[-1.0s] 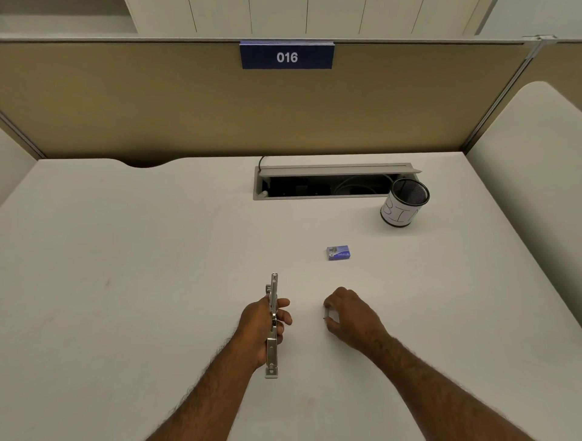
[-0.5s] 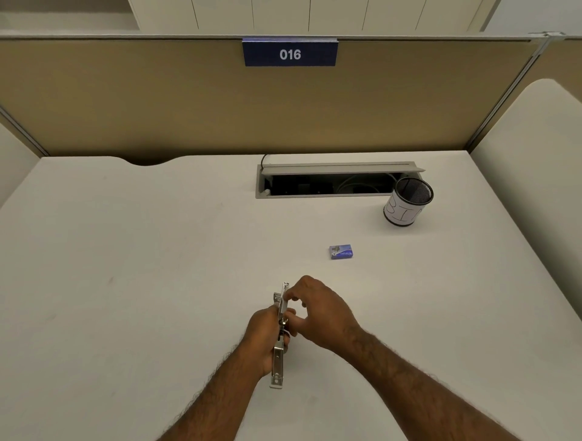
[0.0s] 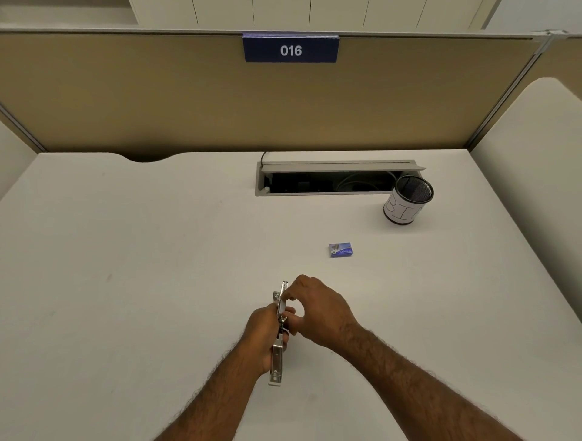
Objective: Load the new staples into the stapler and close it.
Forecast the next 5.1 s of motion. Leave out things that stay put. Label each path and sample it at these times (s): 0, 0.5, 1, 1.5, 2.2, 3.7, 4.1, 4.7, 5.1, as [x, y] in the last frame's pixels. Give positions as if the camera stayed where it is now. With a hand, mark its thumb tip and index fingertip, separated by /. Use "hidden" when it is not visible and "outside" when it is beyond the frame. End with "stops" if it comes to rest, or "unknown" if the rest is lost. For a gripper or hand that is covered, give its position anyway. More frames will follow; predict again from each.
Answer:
grey metal stapler: [278, 334] [277, 335] [284, 337] [283, 333] [289, 329] [319, 301] [322, 305] [330, 342] [326, 386]
left hand: [281, 305]/[295, 316] [284, 317]/[298, 323] [284, 312]/[303, 323] [287, 298]/[303, 313] [290, 295]/[310, 302] [319, 304]/[319, 314] [333, 309]/[323, 301] [269, 307]/[280, 325] [253, 345]/[259, 361]
right hand: [283, 311]/[280, 297] [284, 312]/[281, 300] [302, 310]/[299, 293] [304, 308]/[296, 288] [307, 287]/[303, 280] [339, 272]/[300, 285] [338, 272]/[303, 287] [344, 302]/[315, 316] [333, 338]/[313, 360]

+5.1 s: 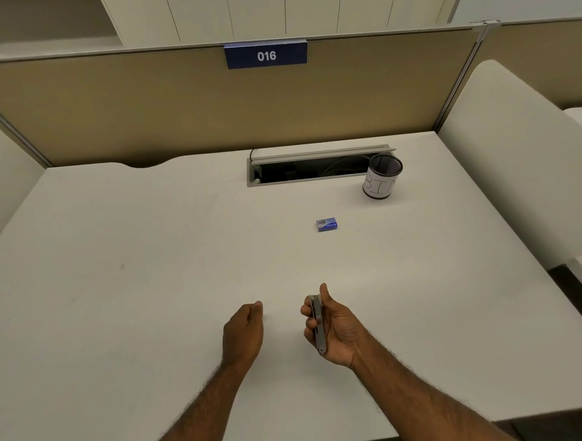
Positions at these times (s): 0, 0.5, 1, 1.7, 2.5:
grey metal stapler: [318, 323] [324, 323] [340, 345] [313, 265] [286, 230]
left hand: [255, 303]/[262, 317] [257, 309]/[265, 319] [260, 311]/[266, 324] [278, 312]/[268, 296] [268, 265]/[250, 245]
right hand: [321, 284]/[306, 303] [334, 286]/[298, 302] [312, 332]/[315, 331] [318, 275]/[318, 276] [281, 234]/[294, 230]

